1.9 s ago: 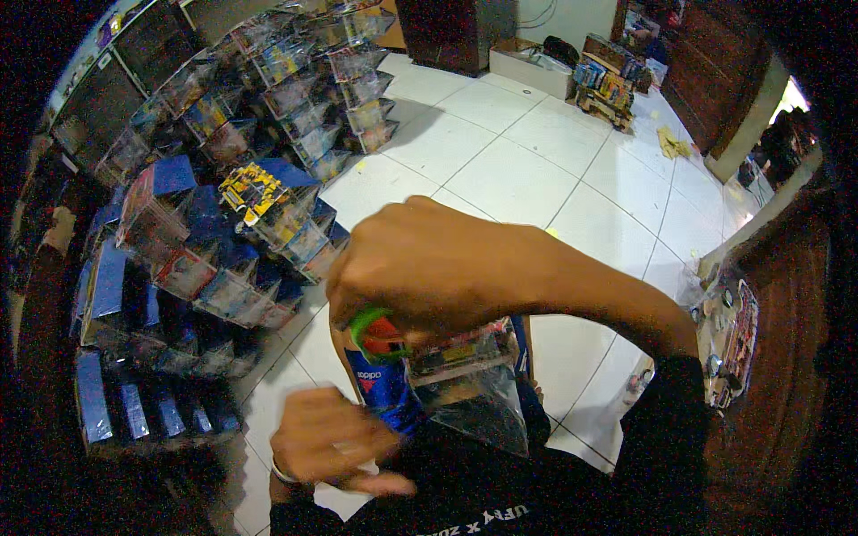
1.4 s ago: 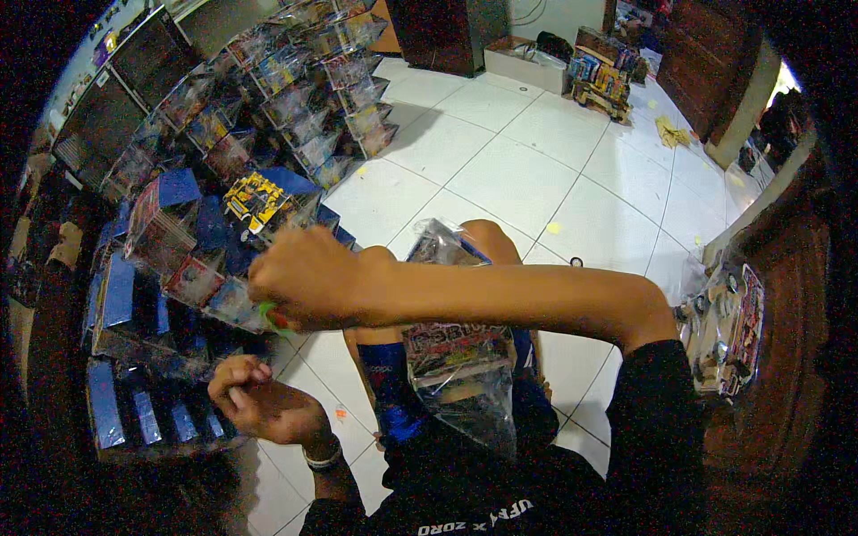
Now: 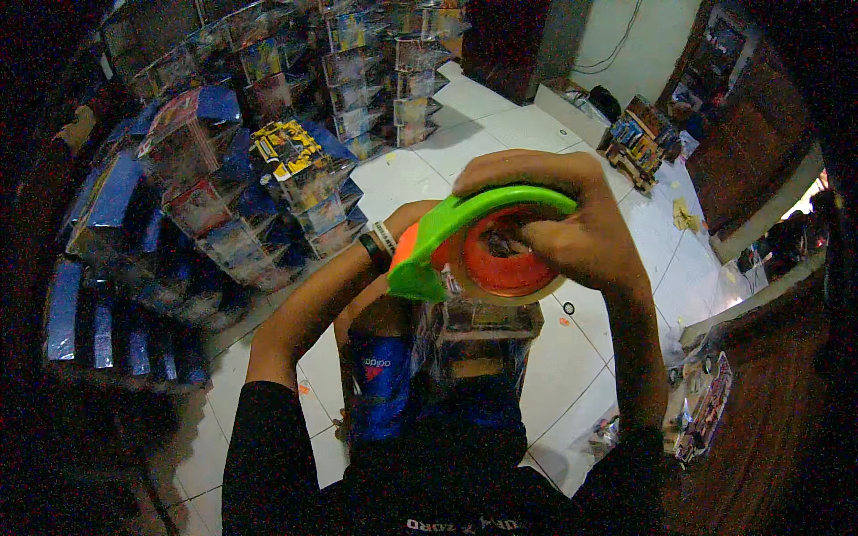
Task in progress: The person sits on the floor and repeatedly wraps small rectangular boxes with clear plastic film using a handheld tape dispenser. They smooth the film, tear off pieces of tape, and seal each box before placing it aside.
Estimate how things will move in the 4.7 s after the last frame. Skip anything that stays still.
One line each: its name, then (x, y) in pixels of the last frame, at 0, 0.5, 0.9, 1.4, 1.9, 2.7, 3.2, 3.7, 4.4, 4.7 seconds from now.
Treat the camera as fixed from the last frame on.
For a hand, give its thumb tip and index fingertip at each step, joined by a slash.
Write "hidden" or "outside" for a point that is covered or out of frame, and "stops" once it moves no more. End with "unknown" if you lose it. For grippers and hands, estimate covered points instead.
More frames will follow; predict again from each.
green and orange tape dispenser: (489, 245) (420, 299) (537, 274) (551, 289) (529, 292) (566, 321) (550, 349) (542, 352) stops
plastic-wrapped toy truck with blue roof: (476, 328) (495, 340) (479, 335) (462, 317) (438, 314) (451, 305) (418, 290) (425, 309) (438, 313) (428, 309)
left hand: (480, 245)/(493, 230) (472, 265)/(492, 239) (484, 276)/(511, 246) (453, 274)/(486, 246) (390, 370)/(390, 320) (501, 371)/(490, 310) (480, 322)/(466, 300) (411, 156)/(405, 143) (441, 275)/(446, 243) (429, 262)/(409, 249)
right hand: (515, 232)/(471, 192) (409, 279)/(391, 250) (560, 292)/(522, 266) (582, 303)/(553, 285) (556, 315)/(522, 297) (573, 367)/(553, 355) (555, 348)/(554, 331) (552, 350)/(566, 342) (427, 213)/(421, 209) (414, 215)/(410, 207)

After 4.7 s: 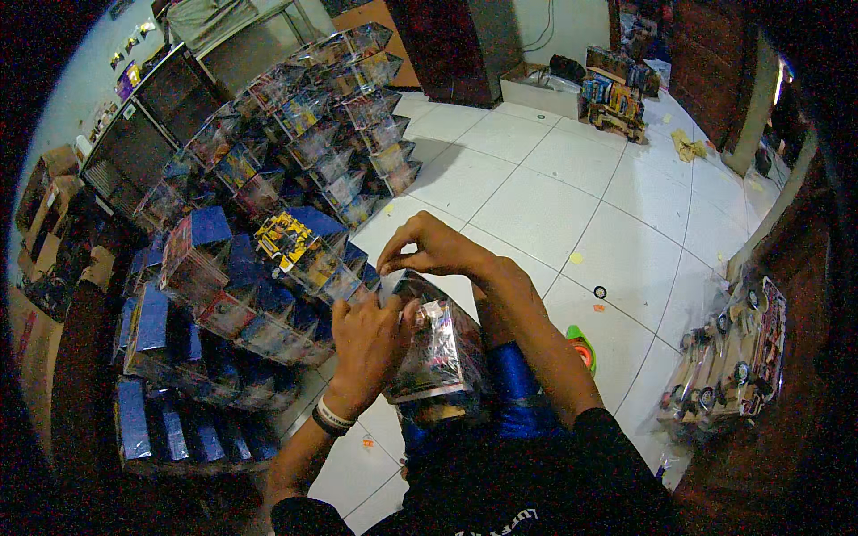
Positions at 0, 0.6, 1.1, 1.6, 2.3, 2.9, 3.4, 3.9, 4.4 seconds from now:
green and orange tape dispenser: (582, 352) (582, 352) (582, 352) (582, 352) (582, 352) (589, 314) (351, 330) (326, 360) (446, 330)
plastic-wrapped toy truck with blue roof: (433, 348) (442, 362) (439, 356) (439, 350) (433, 352) (462, 344) (475, 348) (473, 361) (437, 348)
left hand: (412, 309)/(393, 303) (420, 340)/(427, 313) (465, 380)/(452, 355) (449, 368)/(406, 325) (465, 386)/(429, 324) (525, 380)/(468, 326) (542, 376)/(497, 340) (534, 386)/(490, 348) (495, 401)/(443, 352)
right hand: (387, 272)/(382, 266) (447, 308)/(435, 300) (467, 332)/(449, 309) (459, 346)/(434, 309) (485, 377)/(465, 346) (596, 302)/(596, 300) (426, 280)/(385, 273) (418, 325)/(376, 325) (550, 312)/(520, 304)

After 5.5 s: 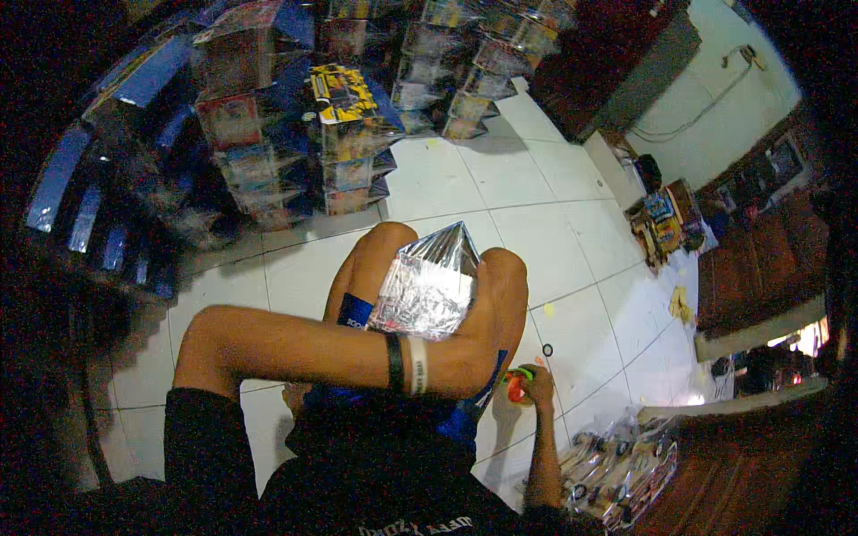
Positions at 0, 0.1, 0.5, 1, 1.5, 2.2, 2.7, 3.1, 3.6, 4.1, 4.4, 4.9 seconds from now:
plastic-wrapped toy truck with blue roof: (426, 292) (429, 289) (435, 310) (484, 354) (482, 363) (416, 292) (422, 313) (423, 308) (419, 301) stops
left hand: (473, 355)/(486, 310) (488, 373)/(502, 333) (425, 266)/(437, 269) (490, 303)/(489, 300) (429, 258)/(437, 286) (442, 273)/(442, 275) (439, 289)/(440, 281) (457, 290)/(459, 293) (462, 294)/(481, 285) (459, 293)/(457, 278) (444, 304)/(441, 292) (430, 288)/(439, 261)
right hand: (520, 378)/(522, 367) (516, 373)/(521, 365) (521, 384)/(538, 383) (506, 379)/(564, 355) (541, 407)/(569, 391) (441, 312)/(476, 287) (445, 298)/(453, 281) (476, 288)/(480, 272) (446, 297)/(461, 271) (460, 305)/(462, 298) (453, 289)/(457, 286) (441, 292)/(443, 287)

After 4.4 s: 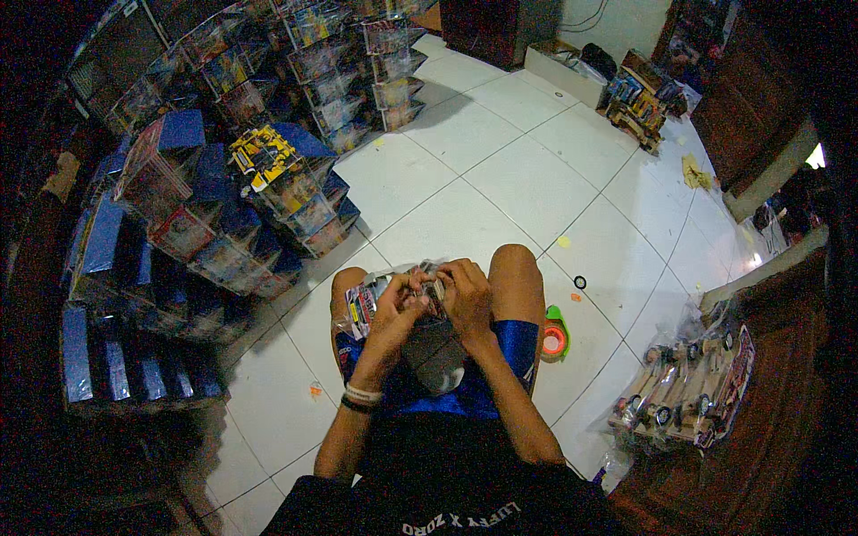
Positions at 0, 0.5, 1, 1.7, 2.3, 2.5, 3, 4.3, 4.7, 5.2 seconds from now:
green and orange tape dispenser: (554, 336) (554, 336) (554, 336) (554, 336) (554, 336) (554, 336) (554, 336) (584, 257) (440, 220) (424, 236)
plastic-wrapped toy truck with blue roof: (409, 303) (412, 305) (413, 303) (411, 303) (412, 303) (414, 303) (420, 302) (413, 303) (424, 296) (425, 295)
left hand: (430, 297)/(424, 287) (415, 287)/(409, 259) (414, 272)/(407, 277) (412, 280)/(404, 278) (414, 293)/(417, 280) (417, 287)/(417, 279) (422, 298)/(419, 280) (432, 319)/(429, 286) (439, 323)/(440, 287) (442, 322)/(444, 286)
right hand: (439, 276)/(443, 272) (433, 284)/(433, 277) (433, 285)/(432, 278) (429, 291)/(426, 282) (425, 278)/(428, 273) (430, 293)/(430, 285) (433, 294)/(433, 281) (588, 270)/(604, 272) (444, 201)/(455, 196) (413, 222)/(420, 220)

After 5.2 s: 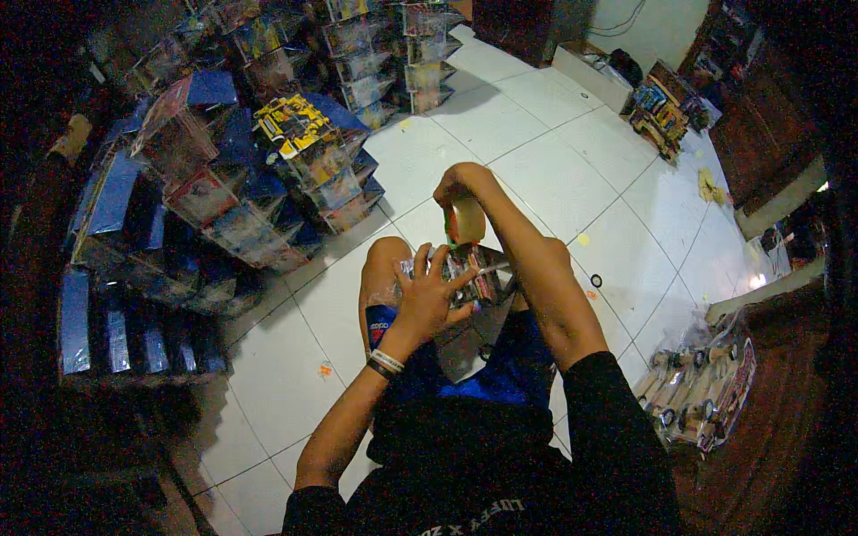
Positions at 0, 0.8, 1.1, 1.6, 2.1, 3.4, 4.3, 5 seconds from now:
green and orange tape dispenser: (464, 218) (495, 313) (496, 333) (525, 332) (577, 382) (569, 400) stops
plastic-wrapped toy truck with blue roof: (456, 279) (458, 273) (452, 278) (444, 274) (445, 274) (519, 246) (441, 266) (300, 82)
left hand: (471, 307)/(477, 271) (461, 304)/(472, 268) (461, 302)/(486, 285) (455, 321)/(485, 301) (495, 282)/(474, 248) (508, 279)/(583, 113) (384, 339)/(391, 330) (301, 132)/(274, 103)
right hand: (445, 205)/(451, 203) (499, 346)/(496, 310) (502, 364)/(495, 326) (535, 334)/(530, 311) (583, 381)/(588, 371) (576, 298)/(574, 258) (515, 280)/(494, 277) (561, 351)/(549, 343)

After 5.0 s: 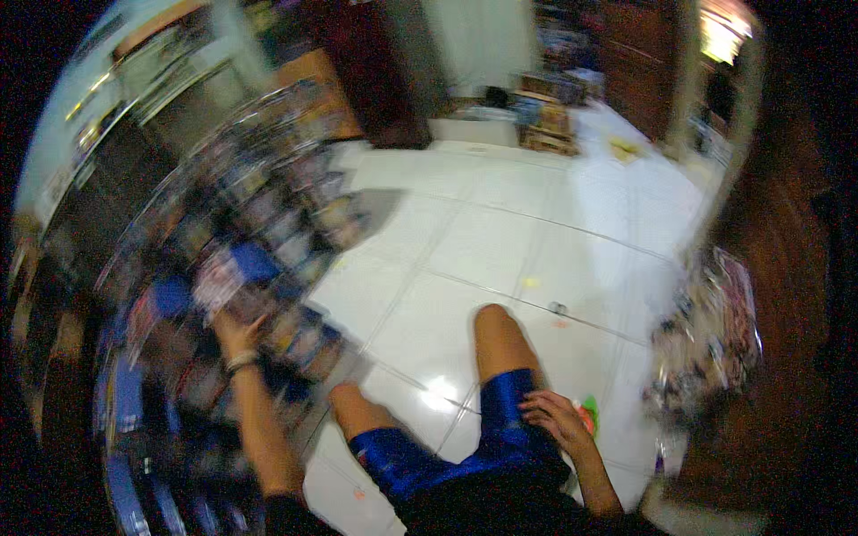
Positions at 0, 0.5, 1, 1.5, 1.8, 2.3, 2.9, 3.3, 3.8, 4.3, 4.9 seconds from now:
plastic-wrapped toy truck with blue roof: (231, 277) (232, 296) (226, 287) stops
bagged wooden toy truck with red and white sides: (721, 322) (721, 322) (721, 322) (722, 317) (710, 241) (442, 297) (364, 341) (362, 325) (395, 345) (401, 397) (408, 410)
left hand: (251, 316)/(221, 296) (207, 314)/(204, 314) (243, 385)/(252, 374) (280, 484)/(279, 476) (311, 447)/(308, 432) (390, 359)/(380, 336) (216, 328)/(212, 326) (243, 349)/(240, 350) (350, 428)/(353, 421) (345, 410)/(334, 401) (321, 350)/(325, 337)
right hand: (538, 399)/(527, 397) (575, 381)/(576, 372) (675, 245)/(681, 222) (710, 226)/(717, 227) (754, 124)/(752, 132) (549, 64)/(538, 87) (500, 126)/(506, 108) (506, 170)/(500, 158) (447, 180)/(442, 168) (434, 456)/(395, 451) (446, 375)/(434, 367)

